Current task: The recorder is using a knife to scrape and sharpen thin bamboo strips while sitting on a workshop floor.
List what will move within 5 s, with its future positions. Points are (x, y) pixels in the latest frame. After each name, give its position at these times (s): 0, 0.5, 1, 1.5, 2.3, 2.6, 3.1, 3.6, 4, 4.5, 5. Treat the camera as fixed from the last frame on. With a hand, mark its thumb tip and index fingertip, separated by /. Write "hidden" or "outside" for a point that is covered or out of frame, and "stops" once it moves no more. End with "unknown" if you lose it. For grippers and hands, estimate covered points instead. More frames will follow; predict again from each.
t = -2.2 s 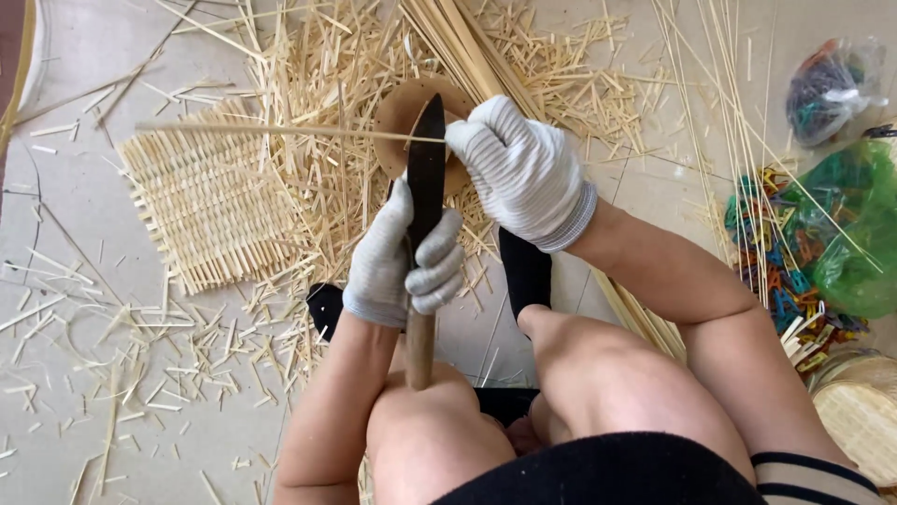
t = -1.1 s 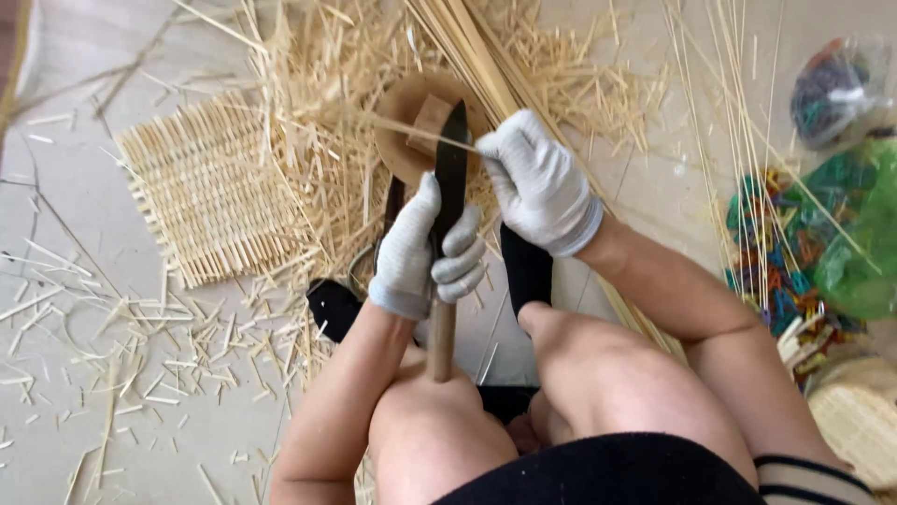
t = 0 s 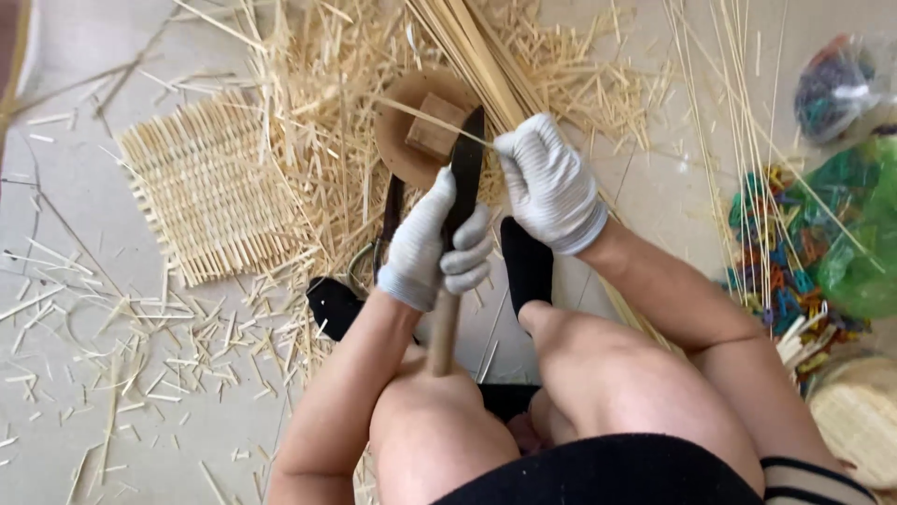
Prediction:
wooden-handled knife: (455, 238) (438, 232) (460, 256) (443, 247) (434, 230) (429, 227) (473, 234) (349, 267) (378, 231) (426, 259) (427, 253)
thin bamboo strip: (343, 87) (299, 76) (367, 97) (394, 74) (384, 146) (369, 136) (499, 185) (532, 175) (347, 107) (346, 168) (345, 164)
left hand: (428, 161)/(456, 202) (413, 154)/(453, 155) (474, 188)/(480, 161) (437, 181)/(450, 174) (461, 193)/(460, 191) (450, 191)/(452, 189) (498, 238)/(497, 231) (367, 280)/(369, 271) (390, 225)/(378, 201) (448, 233)/(448, 200) (448, 232)/(444, 208)
right hand: (507, 153)/(502, 142) (508, 151)/(504, 142) (487, 164)/(486, 127) (484, 168)/(484, 157) (527, 209)/(521, 200) (723, 210)/(723, 199) (592, 139)/(570, 121) (717, 93)/(689, 85) (555, 176)/(539, 163) (486, 227)/(479, 239) (493, 233)/(495, 251)

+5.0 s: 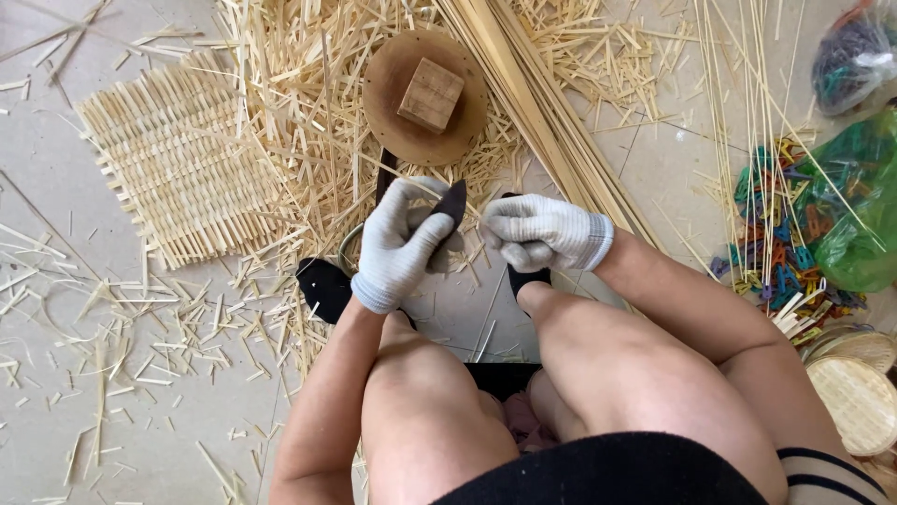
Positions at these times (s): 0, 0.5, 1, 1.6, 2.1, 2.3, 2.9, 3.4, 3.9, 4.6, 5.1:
wooden-handled knife: (425, 241) (368, 209) (432, 234) (375, 208) (280, 208) (249, 209) (99, 321) (248, 295) (405, 230) (411, 233) (413, 232)
thin bamboo strip: (336, 143) (271, 127) (316, 126) (310, 141) (310, 179) (311, 179) hidden hidden hidden hidden hidden
long flat bamboo strip: hidden hidden hidden hidden hidden hidden hidden hidden hidden (600, 141) (646, 159)
left hand: (447, 219)/(444, 193) (374, 181)/(366, 160) (450, 214)/(446, 194) (381, 185)/(370, 168) (272, 167)/(266, 163) (228, 158)/(217, 148) (15, 282)/(37, 273) (217, 245)/(240, 232) (419, 193)/(420, 177) (424, 203)/(425, 176) (424, 200)/(427, 174)
right hand: (495, 219)/(496, 238) (553, 238)/(556, 257) (491, 215)/(491, 239) (553, 248)/(558, 271) (578, 265)/(575, 281) (572, 267)/(569, 282) (679, 126)/(670, 137) (672, 109)/(675, 84) (541, 130)/(554, 120) (572, 113)/(573, 112) (609, 118)/(609, 113)

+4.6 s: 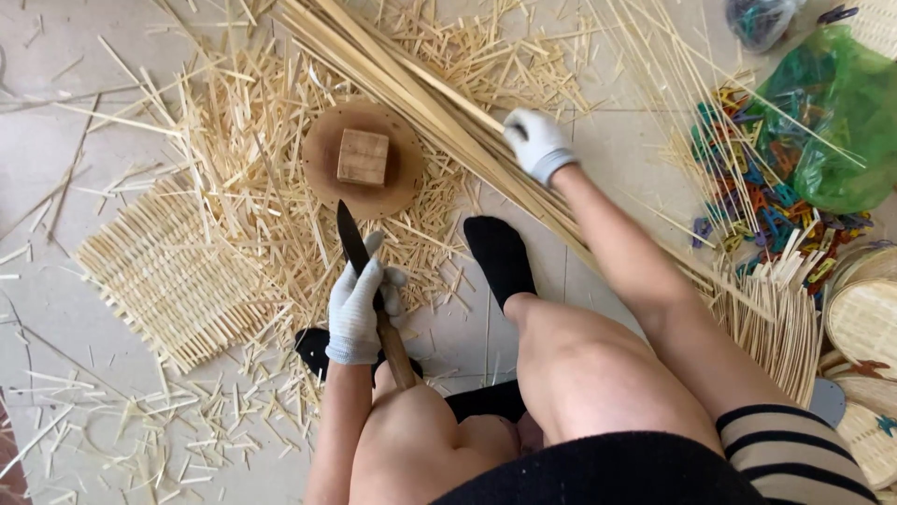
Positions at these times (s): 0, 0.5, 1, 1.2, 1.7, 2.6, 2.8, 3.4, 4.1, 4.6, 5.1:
wooden-handled knife: (374, 295) (375, 294) (373, 298) (377, 293) (376, 292) (188, 333) (302, 306) (404, 341) (459, 342) (465, 347) (452, 361)
long flat bamboo strip: (540, 149) (584, 154) (542, 149) (549, 152) (548, 150) (485, 176) (495, 134) (556, 157) (599, 163) (592, 170) (586, 160)
left hand: (376, 265)/(375, 238) (375, 263)/(375, 236) (373, 266)/(373, 240) (377, 262)/(375, 236) (377, 260)/(377, 235) (171, 303)/(206, 298) (305, 279)/(322, 273) (393, 353)/(427, 265) (451, 352)/(500, 278) (458, 362)/(502, 285) (467, 373)/(505, 303)
right hand: (505, 131)/(506, 130) (536, 128)/(536, 123) (517, 145)/(520, 132) (526, 148)/(525, 134) (524, 139)/(523, 127) (538, 157)/(540, 131) (425, 241)/(399, 197) (453, 280)/(450, 266) (509, 311)/(503, 275) (509, 318)/(504, 287) (511, 323)/(503, 300)

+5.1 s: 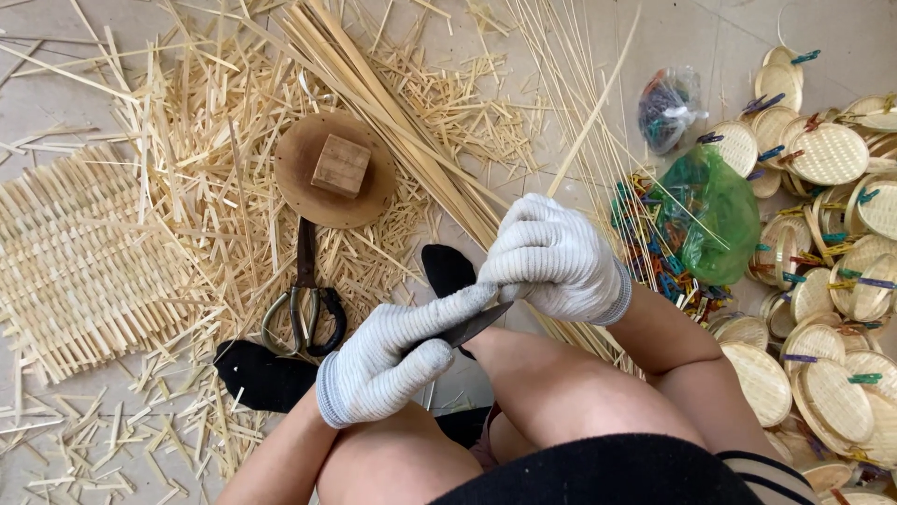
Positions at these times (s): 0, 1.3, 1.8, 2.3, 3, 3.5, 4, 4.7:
wooden-handled knife: (432, 341) (427, 338) (428, 337) (423, 335) (384, 346) (574, 222) outside outside
long flat bamboo strip: (568, 166) (557, 167) (554, 163) (561, 167) (576, 148) outside outside hidden
left hand: (449, 349)/(483, 289) (448, 350)/(471, 301) (438, 343)/(464, 293) (432, 344)/(455, 296) (387, 351)/(416, 303) (618, 155)/(690, 9) unknown
right hand: (492, 304)/(488, 281) (491, 299)/(483, 280) (481, 286)/(474, 278) (484, 284)/(470, 280) (491, 248)/(491, 224) outside unknown

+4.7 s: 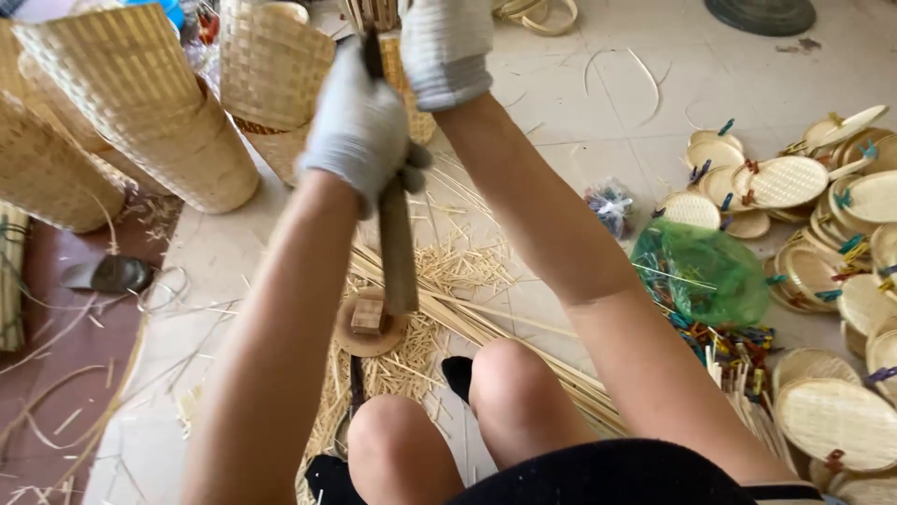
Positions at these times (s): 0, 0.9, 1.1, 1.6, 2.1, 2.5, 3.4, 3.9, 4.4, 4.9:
wooden-handled knife: (387, 168) (379, 212) (384, 235) (386, 259) (405, 293) (390, 301) (375, 335) (390, 346) (236, 406) (292, 417)
long flat bamboo strip: hidden (417, 100) (439, 126) (444, 160) (448, 179) (469, 192) (509, 207) (486, 204) (449, 240) (411, 263)
flat bamboo sliver: hidden (284, 95) (288, 147) (302, 186) (291, 232) (284, 265) (294, 316) (351, 333) (350, 321) (341, 336)
left hand: (378, 80)/(374, 37) (369, 155)/(369, 137) (389, 183)/(384, 172) (389, 214)/(388, 208) (410, 252)/(408, 251) (401, 264)/(394, 264) (375, 301)/(380, 292) (390, 312)/(394, 315) (192, 380)/(243, 351) (298, 397)/(297, 351)
right hand: (368, 3)/(367, 15) (426, 64)/(414, 72) (469, 61)/(444, 76) (454, 127)/(446, 133) (448, 160)/(443, 159) (488, 159)/(486, 157) (555, 164)/(556, 158) (523, 155)/(514, 157) (458, 239)/(458, 235) (344, 351)/(306, 359)

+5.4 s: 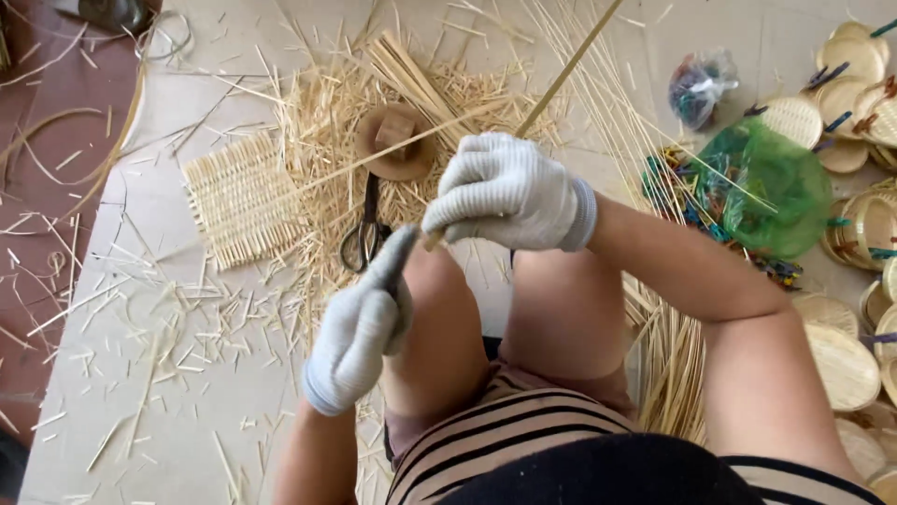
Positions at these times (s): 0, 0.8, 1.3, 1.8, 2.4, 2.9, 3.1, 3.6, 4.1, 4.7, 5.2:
wooden-handled knife: (376, 302) (447, 293) (454, 301) (440, 315) (419, 342) (400, 369) (385, 402) (325, 369) (394, 249) (405, 228) (418, 226)
long flat bamboo strip: (535, 115) (519, 104) (524, 107) (531, 123) (519, 164) (526, 185) (522, 195) (468, 216) (340, 186) (315, 146) (297, 129)
left hand: (379, 298)/(402, 235) (452, 307)/(467, 234) (459, 312)/(478, 243) (451, 323)/(465, 286) (435, 334)/(438, 330) (392, 364)/(388, 389) (396, 369)/(393, 389) (349, 308)/(384, 364) (343, 206)/(383, 224) (373, 165)/(407, 149) (400, 159)/(424, 159)
right hand: (442, 251)/(428, 235) (485, 248)/(472, 225) (498, 256)/(478, 231) (483, 268)/(460, 248) (483, 238)/(450, 211) (497, 209)/(470, 180) (504, 195)/(485, 159) (502, 172)/(474, 134) (467, 162)/(450, 143) (466, 148)/(453, 126) (464, 148)/(453, 134)

